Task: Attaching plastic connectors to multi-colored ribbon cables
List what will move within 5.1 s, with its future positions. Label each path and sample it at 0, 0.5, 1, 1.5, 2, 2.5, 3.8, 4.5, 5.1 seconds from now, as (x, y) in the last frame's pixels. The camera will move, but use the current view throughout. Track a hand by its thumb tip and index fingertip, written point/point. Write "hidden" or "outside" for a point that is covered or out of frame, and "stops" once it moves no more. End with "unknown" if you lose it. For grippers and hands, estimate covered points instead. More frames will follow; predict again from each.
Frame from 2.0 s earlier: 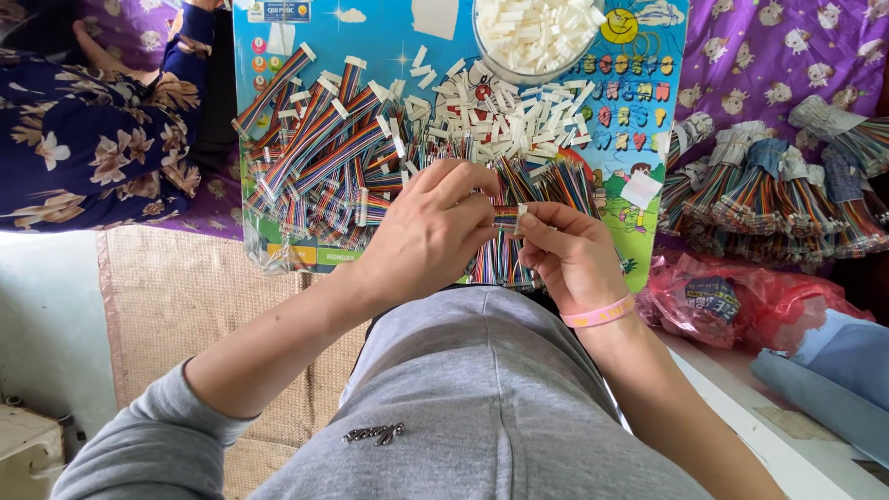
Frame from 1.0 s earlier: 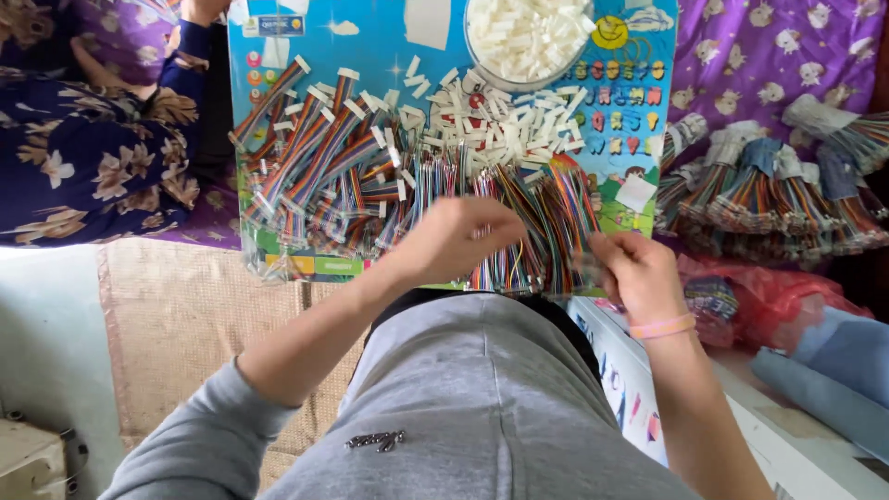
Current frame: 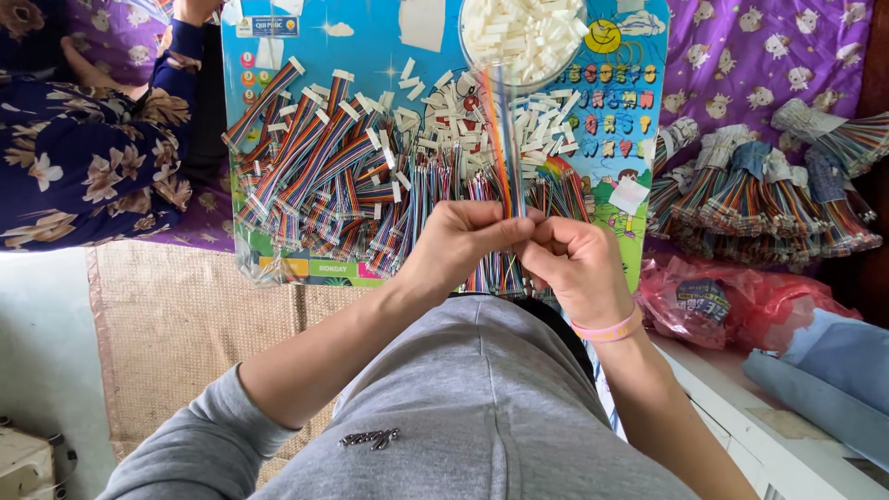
rainbow ribbon cable: (504, 156) (500, 192) (490, 257) (466, 238) (452, 270) (430, 268) (429, 273) stops
white plastic connector: hidden hidden hidden (539, 208) (518, 251) (520, 247) (517, 251) (516, 257) (515, 258)
left hand: (528, 222)/(519, 246) (519, 168)/(524, 178) (526, 228)/(532, 232) (510, 202)/(516, 210) (501, 268)/(512, 263) (489, 269)/(496, 267) (495, 277)/(491, 275) (490, 277)/(490, 277) (489, 271)/(497, 271)
right hand: (513, 246)/(521, 261) (551, 213)/(535, 232) (527, 179)/(508, 189) (546, 213)/(524, 166) (507, 268)/(491, 222) (528, 250)/(513, 234) (526, 254)/(512, 233) (523, 258)/(513, 240) (515, 258)/(512, 246)

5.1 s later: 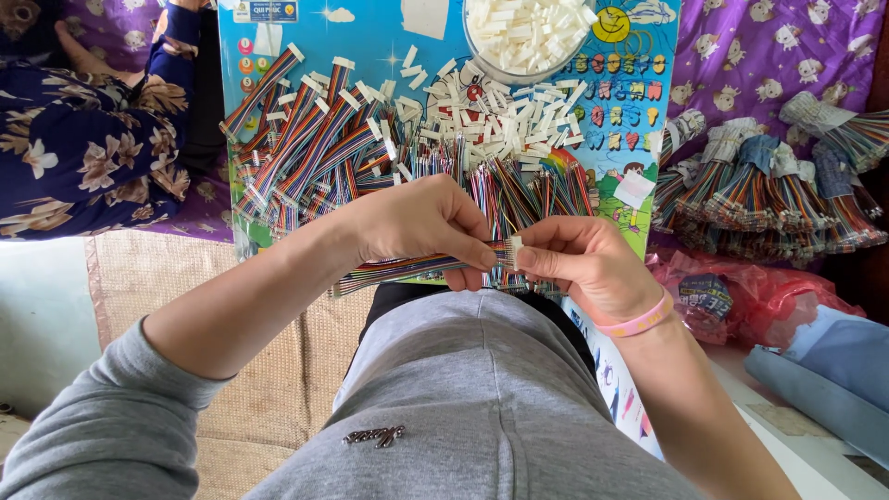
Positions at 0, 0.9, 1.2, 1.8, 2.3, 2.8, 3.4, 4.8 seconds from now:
rainbow ribbon cable: (421, 268) (432, 262) (430, 256) (434, 238) (433, 225) (435, 239) (320, 156) (321, 174)
white plastic connector: (515, 251) (507, 241) (502, 249) (507, 227) (515, 221) (506, 230) hidden (340, 118)
left hand: (489, 265)/(497, 265) (490, 257)/(494, 268) (478, 256)/(483, 273) (486, 239)/(472, 256) (489, 233)/(471, 234) (476, 222)/(475, 228) (345, 140)/(344, 145) (330, 139)/(337, 136)
right hand: (515, 252)/(512, 240) (500, 247)/(501, 239) (496, 257)/(498, 248) (499, 233)/(501, 223) (513, 224)/(510, 220) (503, 235)/(502, 225) (540, 118)/(552, 106) (519, 104)/(534, 112)

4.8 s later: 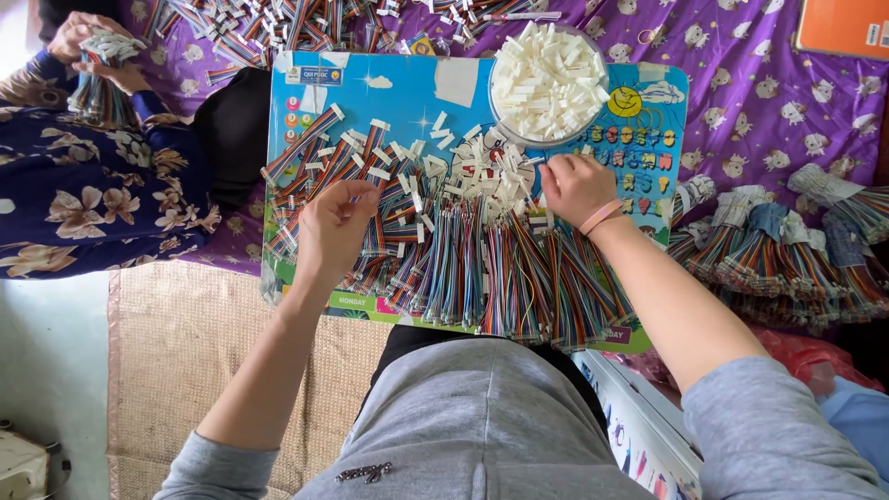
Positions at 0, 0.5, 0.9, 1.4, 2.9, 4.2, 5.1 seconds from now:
rainbow ribbon cable: hidden hidden hidden (611, 274) (522, 238) (501, 300) (483, 287)
handful of white plastic connectors: (567, 187) (615, 204) (640, 258) (658, 305) (571, 311) (594, 308) (577, 299)
left hand: (369, 196)/(375, 193) (420, 202)/(427, 199) (456, 229)/(461, 229) (511, 262)/(515, 267) (534, 224)/(546, 239) (538, 272)/(539, 281) (511, 250)/(521, 266)
right hand: (541, 169)/(555, 176) (630, 169)/(614, 162) (626, 209)/(611, 218) (622, 306)/(622, 312) (526, 309)/(542, 323) (559, 238)/(545, 256) (557, 242)/(524, 234)

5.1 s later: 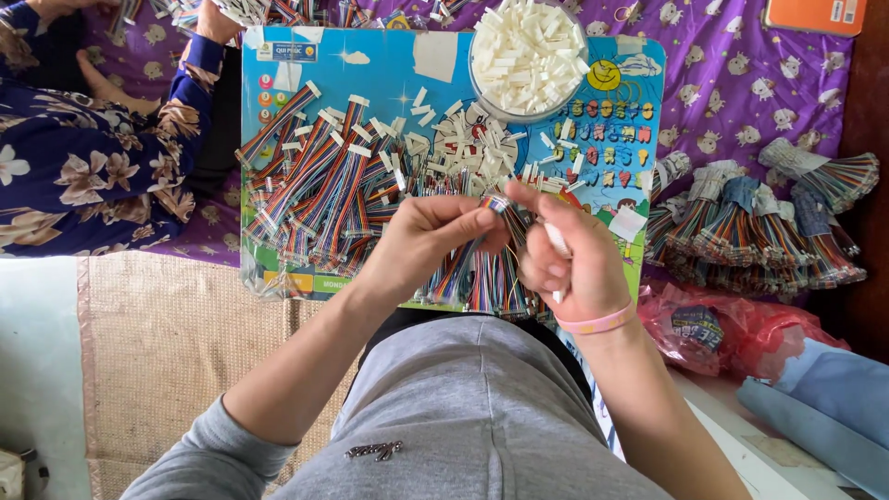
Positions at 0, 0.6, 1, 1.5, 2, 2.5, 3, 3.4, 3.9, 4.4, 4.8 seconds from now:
rainbow ribbon cable: (465, 250) (464, 238) (462, 258) (456, 261) (446, 263) (435, 264) (431, 263) (430, 265) (426, 274) (426, 265) (432, 259)
handful of white plastic connectors: (558, 257) (541, 234) (530, 249) (529, 265) (550, 270) (571, 272) (571, 274) (572, 280) (561, 259) (546, 268) (551, 258)
white plastic connector: hidden hidden hidden (514, 224) (508, 232) (517, 250) (517, 251) (516, 260) (509, 249) (499, 261) (507, 252)
left hand: (493, 212)/(503, 228) (484, 198)/(493, 212) (508, 239)/(511, 249) (510, 249)/(512, 257) (503, 262)/(507, 265) (498, 268)/(497, 271) (497, 267)/(499, 268) (496, 272)/(499, 276) (495, 262)/(499, 272) (478, 264)/(482, 280) (490, 260)/(486, 282)
right hand: (538, 201)/(505, 196) (545, 208)/(509, 196) (521, 213)/(495, 207) (521, 234)/(500, 213) (526, 239)/(508, 230) (527, 262)/(515, 244) (528, 259)/(515, 240) (522, 267)/(511, 249) (511, 260)/(507, 247) (496, 265)/(495, 260) (507, 262)/(508, 254)

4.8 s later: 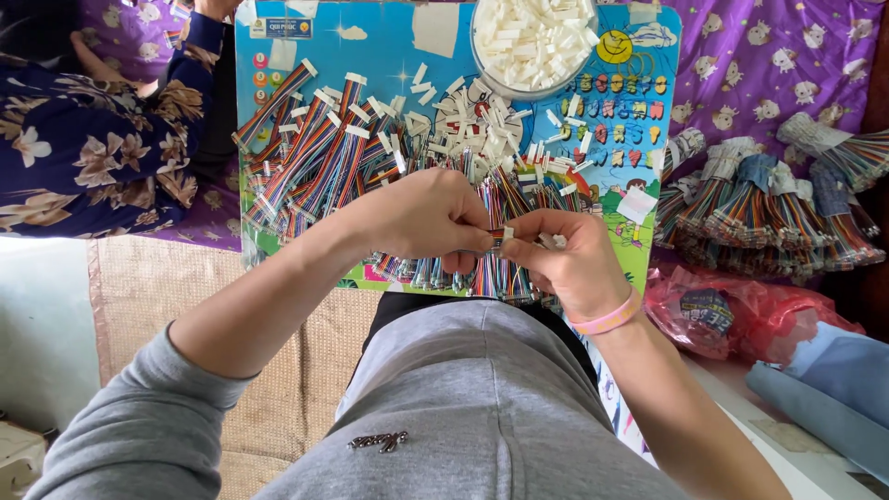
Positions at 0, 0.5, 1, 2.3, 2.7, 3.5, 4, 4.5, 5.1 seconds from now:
rainbow ribbon cable: (428, 244) (422, 233) (328, 166) (330, 180) stops
rainbow ribbon cable: hidden hidden hidden (564, 230) (603, 152) (498, 204) (503, 258) (489, 258) (487, 269)
handful of white plastic connectors: (553, 242) (548, 239) hidden (617, 299) (636, 315) (606, 280) (587, 258) (574, 258) (575, 271)
white plastic connector: (507, 236) (501, 226) (357, 123) (362, 136) stops
left hand: (488, 245)/(484, 267) (487, 233)/(481, 249) (362, 148)/(346, 106) (563, 230)/(565, 244) (520, 194)/(544, 212) (490, 133)/(508, 135) (541, 238)/(542, 247) (521, 247)/(524, 245) (524, 252)/(523, 255)
right hand: (507, 247)/(508, 238) (502, 241)/(501, 229) (595, 249)/(597, 254) (576, 250)/(571, 271) (593, 266)/(570, 268) (521, 282)/(528, 301) (548, 187)/(542, 202) (534, 186)/(523, 211) (538, 194)/(527, 241)

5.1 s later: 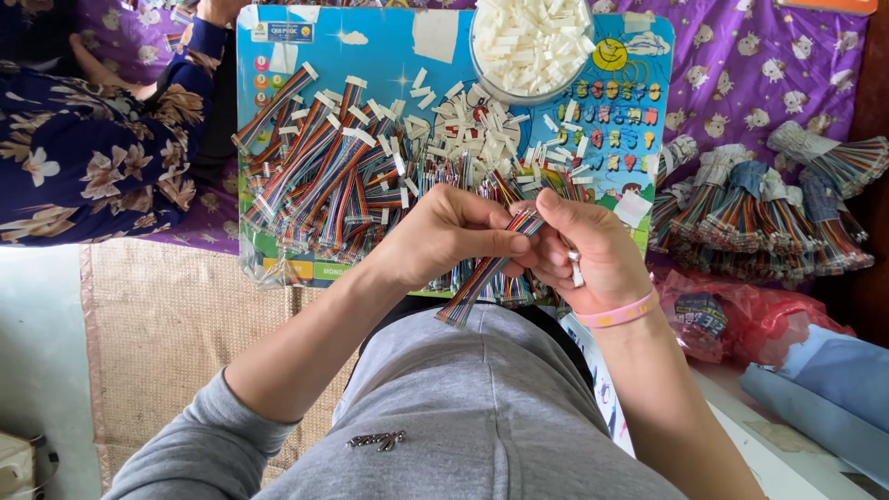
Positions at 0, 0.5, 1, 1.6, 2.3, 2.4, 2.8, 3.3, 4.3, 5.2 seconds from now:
rainbow ribbon cable: (489, 267) (481, 270) (481, 269) (477, 272) (471, 256) (470, 254) (466, 253) (466, 247) (447, 252) (437, 253)
handful of white plastic connectors: (575, 268) (569, 271) (566, 271) (561, 273) (553, 271) (558, 258) (544, 242) (537, 253) (571, 263) (571, 274)
white plastic connector: hidden hidden hidden hidden hidden hidden (532, 205) (524, 214) (530, 234) (522, 240)
left hand: (525, 250)/(524, 253) (521, 252)/(520, 257) (522, 249)/(520, 254) (519, 250)/(518, 257) (514, 228)/(516, 244) (508, 218)/(514, 235) (512, 232)/(514, 245) (515, 230)/(519, 242) (507, 252)/(509, 254) (497, 250)/(501, 258)
right hand: (539, 193)/(528, 239) (535, 201)/(544, 258) (538, 202)/(551, 264) (529, 193)/(546, 268) (534, 188)/(516, 239) (564, 183)/(519, 213) (530, 211)/(516, 197) (522, 221)/(506, 219) (545, 240)/(528, 226) (532, 243)/(517, 230)

